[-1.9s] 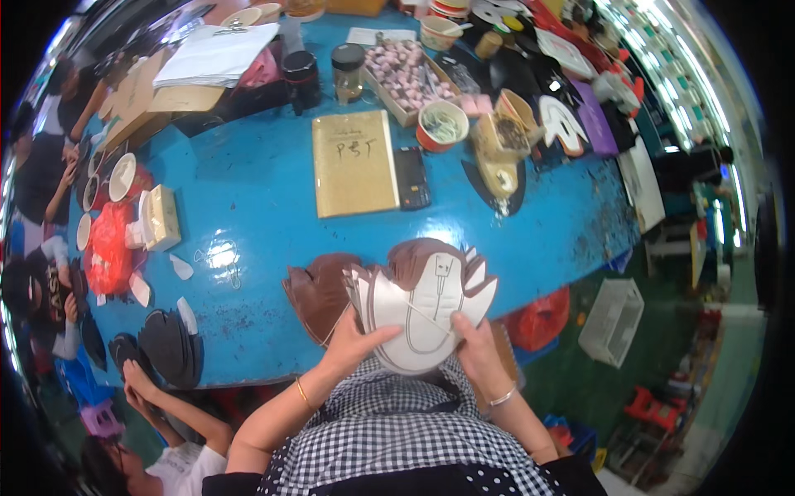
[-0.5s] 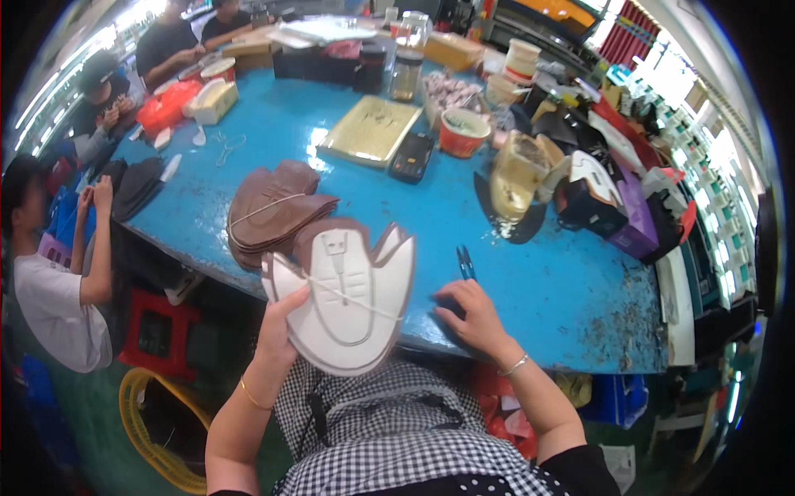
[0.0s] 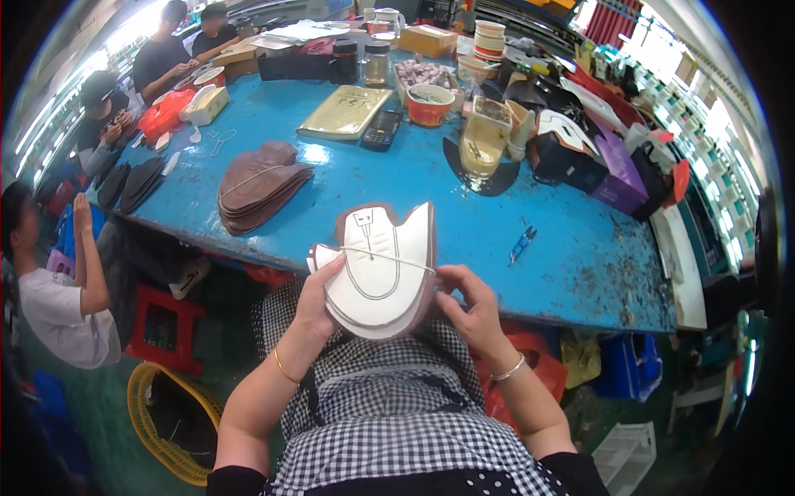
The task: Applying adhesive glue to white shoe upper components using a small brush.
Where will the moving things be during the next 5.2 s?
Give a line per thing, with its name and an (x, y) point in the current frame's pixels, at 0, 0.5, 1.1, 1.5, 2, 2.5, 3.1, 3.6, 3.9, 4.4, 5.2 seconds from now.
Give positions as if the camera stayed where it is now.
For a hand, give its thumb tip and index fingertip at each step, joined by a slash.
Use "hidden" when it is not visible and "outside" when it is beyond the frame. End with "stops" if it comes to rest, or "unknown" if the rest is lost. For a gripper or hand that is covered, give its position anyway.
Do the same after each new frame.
stack of white shoe uppers: (376, 270) (382, 282) (362, 276) (437, 241) (447, 240) (443, 239) hidden hidden hidden hidden hidden
rubber band: (388, 258) (412, 255) (424, 162) stops
small metal-clip glue brush: hidden hidden hidden (484, 155) (489, 152) (491, 160) (457, 233) (460, 239) (511, 199) (455, 237) (499, 158)
white shoe upper: hidden hidden hidden hidden hidden hidden (439, 223) (439, 223) (422, 214) (357, 193) (357, 193)
white shoe upper: hidden hidden hidden hidden hidden hidden hidden hidden (459, 203) (459, 203) (426, 213)
left hand: (344, 258)/(361, 250) (362, 287)/(370, 263) (340, 281)/(346, 250) (422, 240)/(409, 222) (433, 253)/(410, 220) (429, 295)/(445, 257) (435, 299)/(448, 268) (434, 284)/(446, 264) (407, 242)/(426, 219) (429, 292)/(442, 263) (415, 247)/(433, 224)
right hand: (435, 297)/(437, 275) (453, 255)/(458, 261) (454, 151)/(456, 144) (473, 152)/(483, 149) (488, 150)/(491, 146) (497, 160)/(497, 153) (460, 239)/(461, 222) (466, 244)/(466, 221) (516, 197)/(515, 188) (460, 240)/(463, 223) (504, 155)/(506, 151)

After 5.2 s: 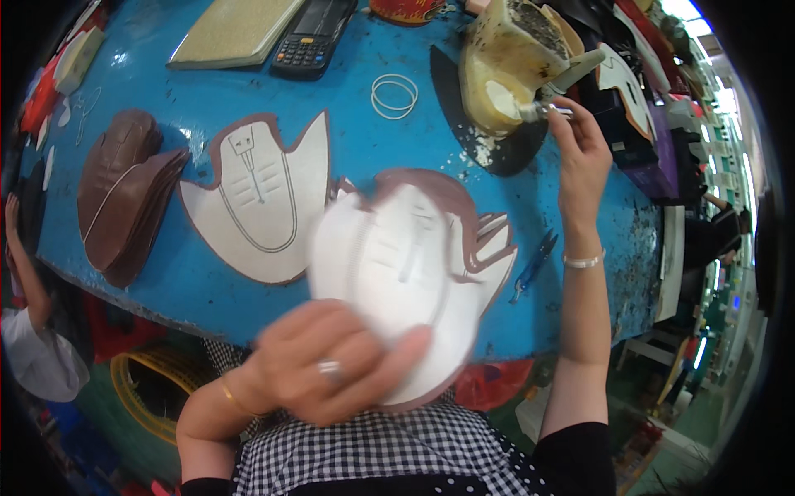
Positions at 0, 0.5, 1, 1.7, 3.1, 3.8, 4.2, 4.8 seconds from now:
small metal-clip glue brush: (537, 112) (531, 110) (437, 298) (557, 242) (529, 106) (473, 264) (453, 239) (527, 240)
white shoe upper: (395, 279) (258, 208) (258, 208) (258, 208) hidden hidden hidden hidden
white shoe upper: hidden (418, 282) (418, 282) (406, 290) (254, 212) hidden hidden hidden
white shoe upper: hidden hidden hidden hidden (422, 286) (253, 211) stops
white shoe upper: hidden hidden hidden hidden hidden (423, 272) (423, 272) (321, 248)
left hand: (374, 350)/(410, 323) (362, 354)/(379, 324) (397, 373)/(418, 345) (386, 365)/(413, 338) (401, 360)/(431, 334) (408, 372)/(428, 349) (423, 368)/(439, 342) (318, 327)/(342, 313)
right hand: (547, 113)/(550, 102) (540, 116)/(543, 110) (444, 305)/(448, 282) (559, 251)/(565, 230) (534, 109)/(539, 101) (483, 260)/(483, 239) (452, 255)/(459, 235) (536, 244)/(543, 222)

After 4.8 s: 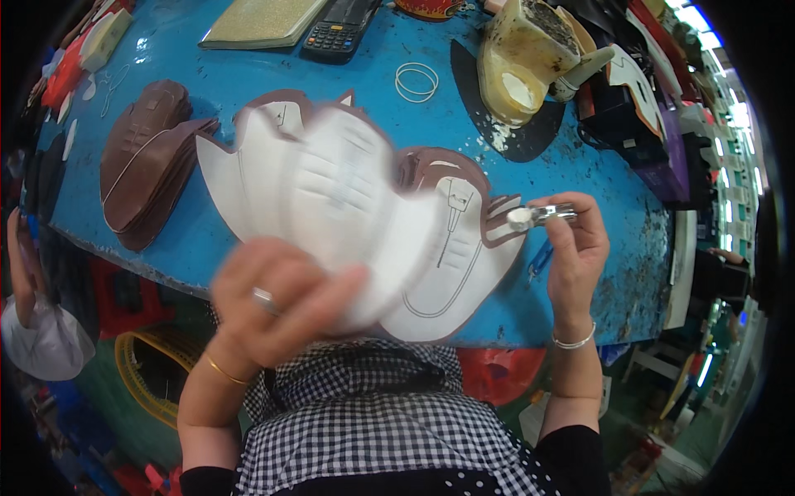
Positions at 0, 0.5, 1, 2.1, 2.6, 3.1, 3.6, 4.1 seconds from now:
small metal-clip glue brush: (537, 216) (448, 247) (483, 233) (446, 243) (458, 249) (523, 213) (454, 221) (517, 179)
white shoe upper: (338, 211) (271, 176) (271, 176) hidden hidden hidden hidden hidden
white shoe upper: hidden hidden hidden (425, 239) (425, 239) (304, 183) (281, 178) (281, 178)
left hand: (329, 288)/(354, 270) (412, 352)/(433, 323) (411, 336)/(435, 312) (412, 341)/(427, 312) (410, 334)/(430, 312) (314, 258)/(324, 238) (414, 339)/(432, 309) (416, 321)/(439, 294)
right hand: (546, 220)/(551, 198) (452, 256)/(459, 233) (494, 239)/(500, 218) (450, 249)/(458, 227) (465, 260)/(476, 238) (531, 215)/(536, 198) (451, 230)/(463, 209) (519, 180)/(524, 165)

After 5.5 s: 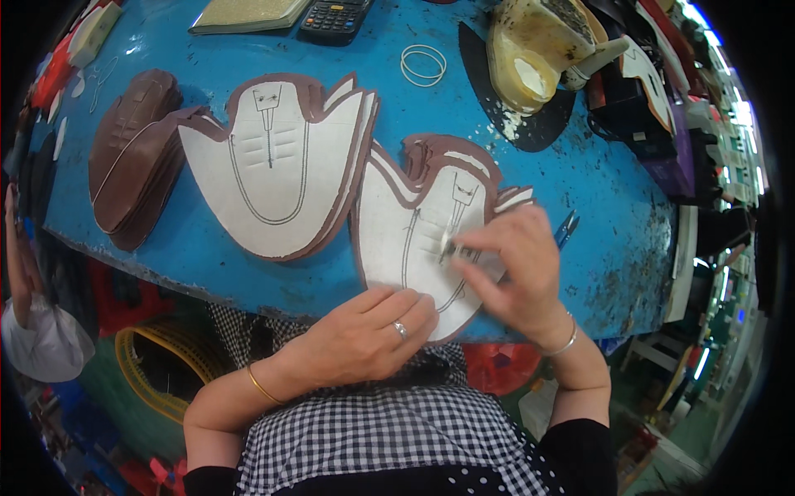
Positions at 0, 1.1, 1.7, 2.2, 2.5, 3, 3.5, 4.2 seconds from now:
small metal-clip glue brush: (457, 249) (474, 202) (553, 76) (548, 122) (455, 232) (468, 236) (562, 197) (463, 218)
white shoe upper: hidden (445, 233) (448, 257) (265, 153) (265, 153) (265, 153) (265, 153) hidden
white shoe upper: hidden hidden (436, 231) (436, 231) (436, 231) (436, 231) (446, 265) (253, 166)
left hand: (410, 337)/(434, 312) (418, 330)/(435, 298) (416, 318)/(451, 288) (343, 291)/(349, 251) (409, 333)/(429, 299) (401, 327)/(417, 302) (420, 336)/(464, 317) (421, 331)/(444, 296)
right hand: (461, 257)/(472, 239) (474, 216)/(487, 196) (558, 76)/(564, 68) (550, 125)/(550, 116) (459, 237)/(466, 215) (477, 243)/(485, 223) (570, 199)/(571, 184) (464, 226)/(473, 205)

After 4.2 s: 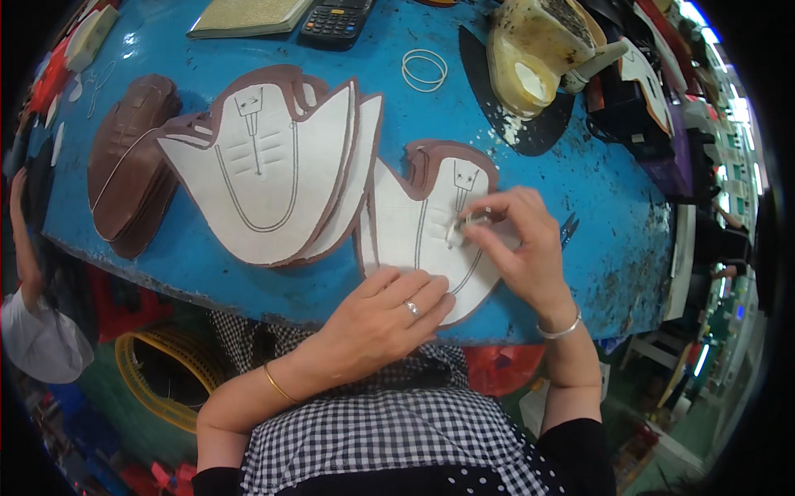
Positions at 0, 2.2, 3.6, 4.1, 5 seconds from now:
small metal-clip glue brush: (467, 223) (542, 198) (550, 82) (560, 119) (516, 214)
white shoe upper: hidden (447, 254) (271, 160) hidden hidden
white shoe upper: hidden hidden (447, 267) (268, 162) (268, 162)
left hand: (426, 334)/(448, 300) (430, 330)/(456, 303) (410, 321)/(456, 296) (352, 313)/(361, 279) (419, 317)/(446, 294)
right hand: (468, 231)/(477, 210) (534, 208)/(542, 191) (553, 85)/(556, 78) (564, 125)/(564, 116) (515, 223)/(528, 204)

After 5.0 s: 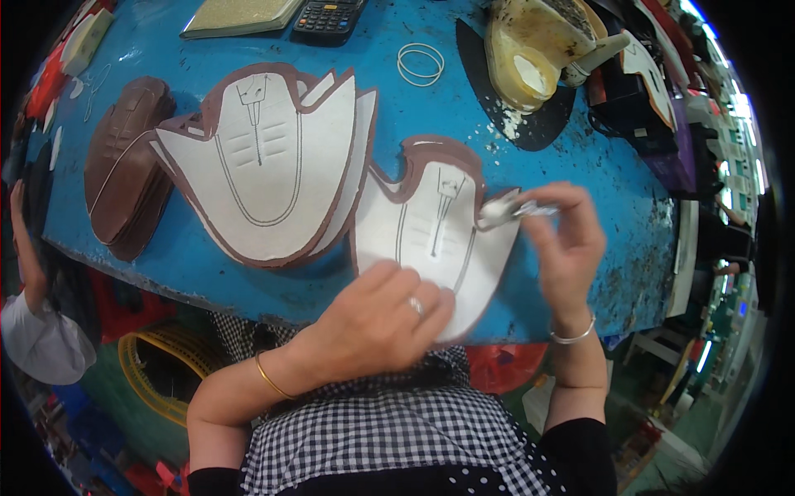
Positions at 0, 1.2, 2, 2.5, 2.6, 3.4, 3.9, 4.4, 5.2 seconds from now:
small metal-clip glue brush: (515, 211) (447, 254) (447, 231) (453, 252) (501, 212) (486, 210) (452, 179) (534, 123) (540, 79)
white shoe upper: (432, 242) (254, 165) hidden hidden hidden hidden hidden hidden hidden
white shoe upper: hidden hidden (429, 228) (429, 228) (434, 236) (263, 131) (276, 161) (276, 161) hidden
white shoe upper: hidden hidden hidden hidden hidden (431, 227) (431, 227) (432, 220) (275, 163)
left hand: (416, 318)/(444, 294) (406, 313)/(423, 287) (397, 334)/(412, 297) (402, 320)/(423, 291) (407, 318)/(429, 290) (261, 252)/(248, 210) (402, 317)/(420, 287) (390, 296)/(415, 272) (296, 280)/(288, 238)
right hand: (515, 220)/(528, 200) (455, 266)/(463, 244) (448, 240)/(457, 217) (459, 262)/(465, 239) (493, 230)/(500, 208) (493, 212)/(500, 196) (449, 196)/(460, 177) (541, 130)/(543, 121) (529, 98)/(545, 79)

